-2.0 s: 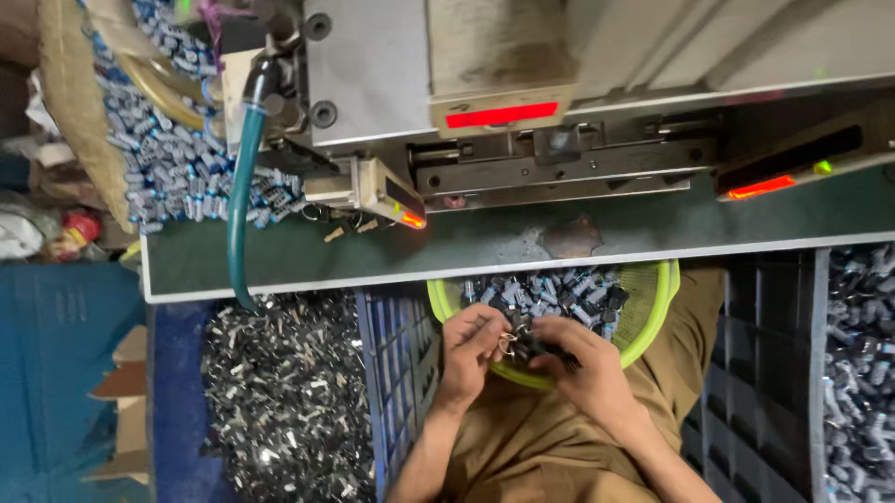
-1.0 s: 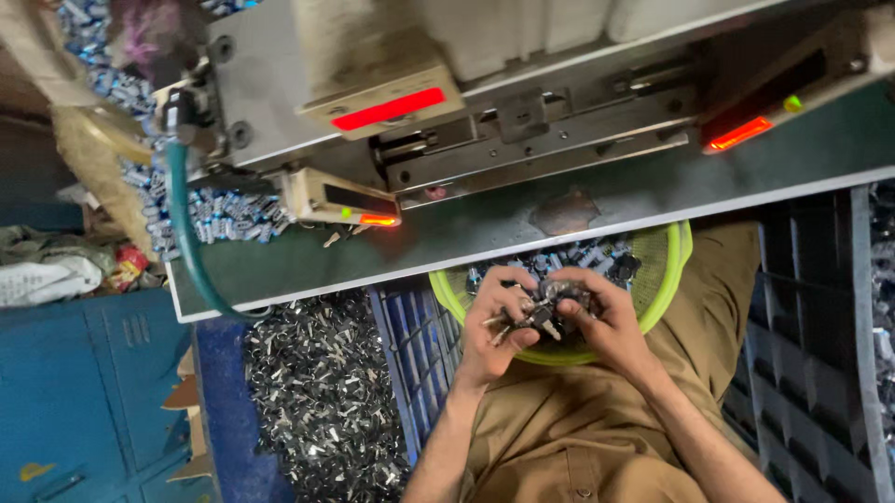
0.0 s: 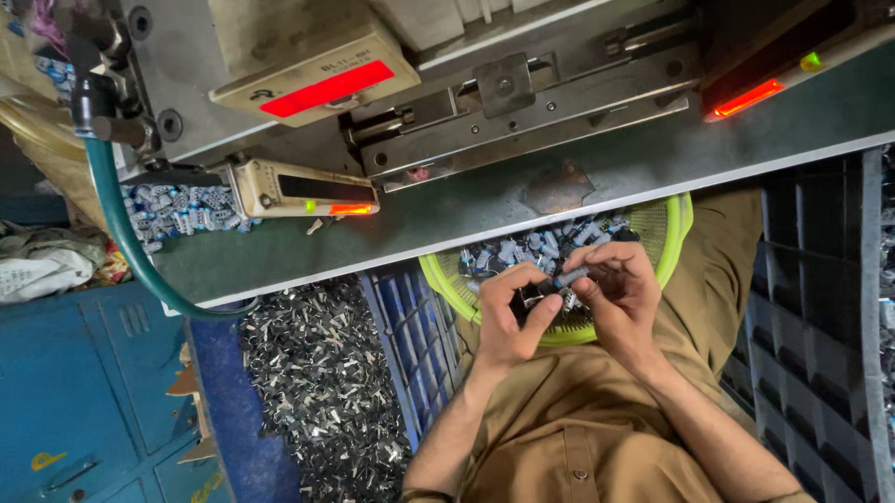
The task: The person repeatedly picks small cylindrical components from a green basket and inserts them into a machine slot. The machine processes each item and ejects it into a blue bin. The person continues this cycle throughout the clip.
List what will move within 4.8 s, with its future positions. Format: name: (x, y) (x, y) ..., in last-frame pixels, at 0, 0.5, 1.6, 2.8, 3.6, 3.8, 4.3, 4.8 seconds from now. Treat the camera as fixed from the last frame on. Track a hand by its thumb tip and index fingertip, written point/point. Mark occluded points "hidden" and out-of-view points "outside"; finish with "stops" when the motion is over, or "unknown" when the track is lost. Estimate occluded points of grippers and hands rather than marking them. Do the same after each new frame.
small lock cylinder: (571, 277) (605, 271) (493, 75) (504, 88) hidden hidden hidden hidden
small lock cylinder: hidden hidden hidden hidden (560, 296) (559, 303) (609, 274) (513, 69)
black-headed keys on ring: (531, 296) (519, 321) hidden hidden hidden hidden hidden hidden
black-headed keys on ring: hidden hidden hidden (521, 306) (528, 298) (536, 295) hidden hidden
left hand: (563, 298)/(548, 292) (534, 331)/(535, 318) (559, 386)/(547, 374) (521, 314)/(518, 299) (535, 301)/(520, 282) (541, 312)/(529, 286) (428, 431)/(430, 415) (561, 326)/(553, 320)
right hand: (576, 282)/(592, 262) (596, 286)/(619, 270) (552, 103)/(511, 81) (573, 298)/(569, 271) (563, 299)/(577, 281) (566, 307)/(581, 291) (610, 278)/(617, 258) (538, 74)/(525, 57)

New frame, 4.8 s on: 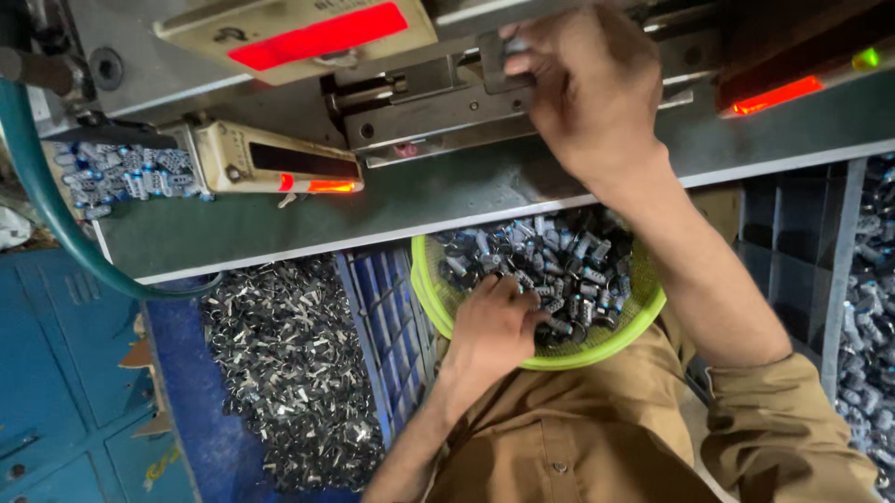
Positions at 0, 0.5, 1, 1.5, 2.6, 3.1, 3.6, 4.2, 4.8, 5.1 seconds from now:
small lock cylinder: hidden (484, 302) (545, 267) (612, 252) (507, 48) (507, 48) hidden hidden hidden hidden
small lock cylinder: hidden hidden hidden hidden hidden (547, 258) (568, 236) (515, 47) stops
black-headed keys on ring: hidden (504, 294) (519, 287) (501, 331) hidden hidden hidden hidden hidden hidden
left hand: (539, 316)/(531, 310) (511, 309)/(508, 287) (530, 290)/(522, 280) (513, 311)/(510, 309) (435, 264)/(456, 283) (521, 273)/(513, 254) (408, 352)/(413, 332) (507, 290)/(509, 268) (530, 279)/(523, 271) (514, 283)/(523, 272)
right hand: (540, 53)/(530, 33) (563, 177)/(556, 158) (553, 269)/(564, 248) (619, 252)/(619, 244) (570, 143)/(545, 151) (562, 265)/(576, 247) (565, 221)/(583, 227) (560, 49)/(534, 58) (575, 269)/(575, 263) (579, 268)/(571, 265)

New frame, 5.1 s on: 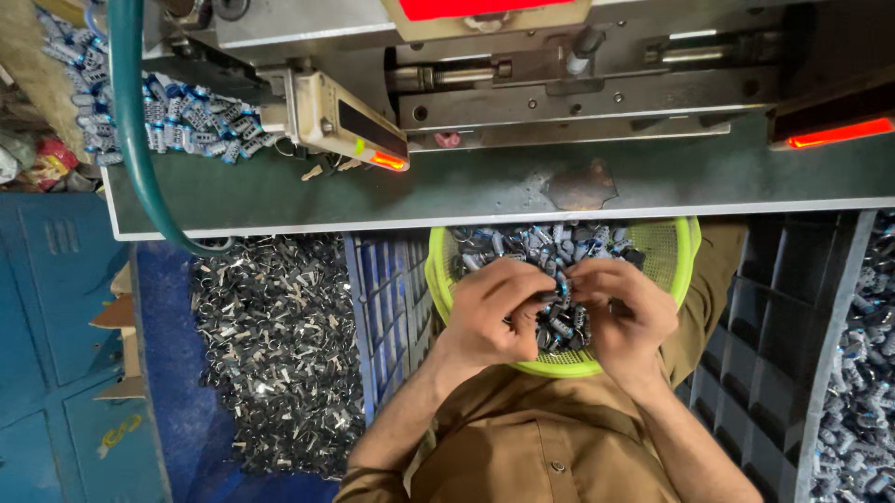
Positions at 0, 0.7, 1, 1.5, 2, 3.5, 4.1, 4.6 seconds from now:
small lock cylinder: (565, 286) (600, 243) (585, 60) (575, 62) (575, 62) hidden hidden hidden
small lock cylinder: hidden hidden hidden hidden (569, 300) (577, 58) (577, 58) hidden
small lock cylinder: hidden hidden hidden hidden hidden hidden (577, 272) (637, 207)
left hand: (535, 292)/(548, 282) (450, 345)/(476, 318) (538, 320)/(549, 302) (522, 326)/(550, 301) (557, 307)/(546, 274) (491, 280)/(507, 301) (547, 294)/(546, 276) (495, 328)/(497, 291)
right hand: (595, 287)/(590, 282) (587, 254)/(626, 242) (614, 55)/(605, 47) (638, 143)/(601, 121) (587, 307)/(574, 285) (566, 251)/(560, 221) (584, 281)/(607, 265) (618, 212)/(651, 198)

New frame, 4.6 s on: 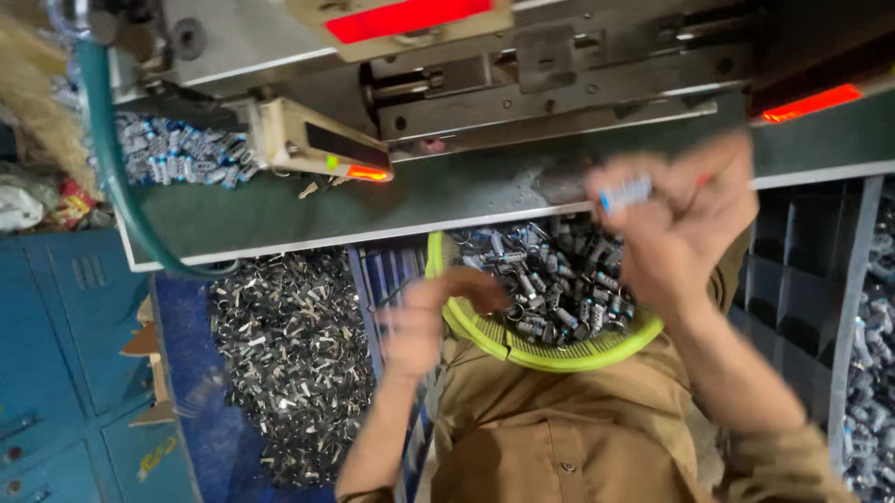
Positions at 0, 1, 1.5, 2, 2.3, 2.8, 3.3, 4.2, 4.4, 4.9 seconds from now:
small lock cylinder: (625, 194) (543, 55) (543, 55) hidden hidden hidden hidden hidden hidden hidden
small lock cylinder: hidden hidden (567, 306) (595, 266) (603, 192) (543, 54) (538, 64) hidden hidden hidden
small lock cylinder: hidden hidden hidden hidden hidden hidden (527, 272) (590, 205) (532, 46) (534, 44)
black-headed keys on ring: hidden hidden (537, 310) (536, 326) (486, 284) hidden hidden hidden hidden hidden
left hand: (496, 327)/(496, 290) (541, 342)/(548, 322) (526, 313)/(532, 304) (533, 327)/(530, 315) (489, 287)/(487, 277) (491, 308)/(500, 310) (519, 277)/(497, 252) (459, 318)/(453, 303) (530, 289)/(533, 271) (504, 266)/(503, 253)
right hand: (609, 201)/(638, 184) (592, 294)/(594, 281) (580, 312)/(577, 296) (596, 274)/(606, 253) (598, 199)/(634, 187) (572, 54)/(561, 47) (541, 282)/(542, 271) (590, 211)/(622, 193) (572, 71)/(568, 45) (568, 64)/(545, 47)

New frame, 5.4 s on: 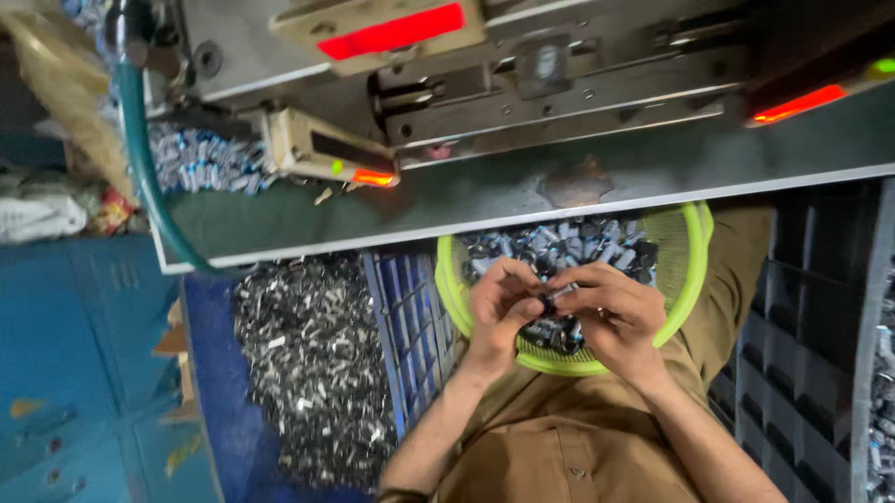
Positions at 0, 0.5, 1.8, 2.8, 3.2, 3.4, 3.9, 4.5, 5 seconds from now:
small lock cylinder: (562, 292) (604, 263) (556, 44) (552, 57) hidden hidden hidden hidden hidden
small lock cylinder: hidden hidden (525, 311) (580, 278) (603, 245) (588, 128) (545, 60) stops
black-headed keys on ring: (541, 302) (518, 315) hidden hidden hidden hidden hidden hidden hidden
black-headed keys on ring: hidden hidden (493, 317) (537, 287) hidden hidden hidden hidden hidden
left hand: (541, 304)/(537, 285) (539, 321)/(538, 309) (515, 321)/(506, 306) (554, 295)/(551, 282) (486, 346)/(503, 323) (562, 338)/(556, 306) (533, 343)/(549, 334) (536, 292)/(540, 268) (539, 302)/(536, 283)
right hand: (572, 304)/(560, 296) (606, 272)/(620, 261) (589, 49)/(565, 48) (589, 280)/(579, 262) (620, 232)/(642, 227) (607, 140)/(616, 122) (614, 127)/(575, 92) (573, 290)/(574, 278) (571, 291)/(566, 273)

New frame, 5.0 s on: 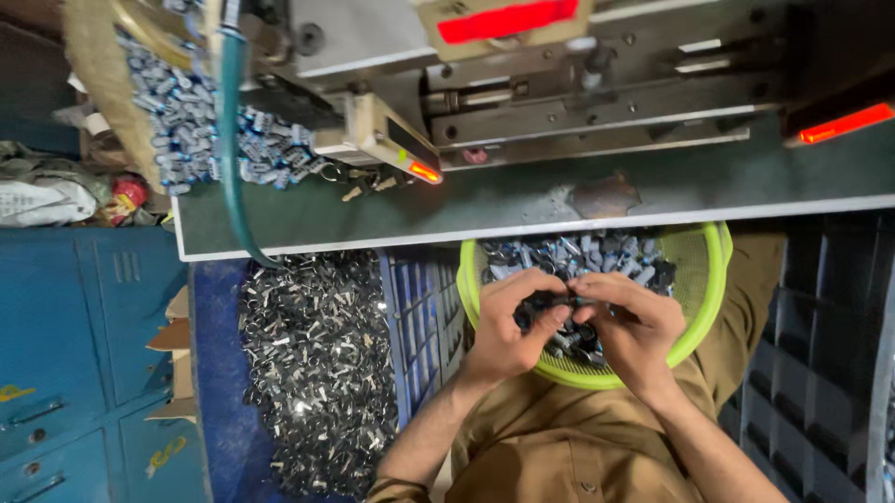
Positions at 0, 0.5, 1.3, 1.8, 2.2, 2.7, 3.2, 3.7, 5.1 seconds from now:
small lock cylinder: (582, 299) (610, 207) (606, 72) (606, 72) hidden hidden hidden hidden hidden
small lock cylinder: hidden hidden (557, 298) (590, 291) (618, 243) (609, 63) (603, 74) (603, 74) hidden
small lock cylinder: hidden hidden hidden hidden hidden hidden (571, 309) (586, 292) (597, 73)
black-headed keys on ring: hidden hidden (525, 299) (543, 309) hidden hidden hidden hidden hidden
left hand: (563, 310)/(560, 292) (533, 302)/(540, 288) (544, 308)/(536, 286) (558, 312)/(553, 311) (555, 343)/(551, 311) (548, 345)/(551, 324) (546, 310)/(544, 298) (550, 315)/(564, 299) (534, 307)/(539, 303)
right hand: (589, 304)/(586, 286) (611, 207)/(646, 199) (557, 291)/(554, 279) (600, 287)/(618, 280) (618, 244)/(650, 235) (622, 79)/(615, 70) (572, 306)/(567, 294) (591, 296)/(613, 283) (560, 347)/(559, 306)

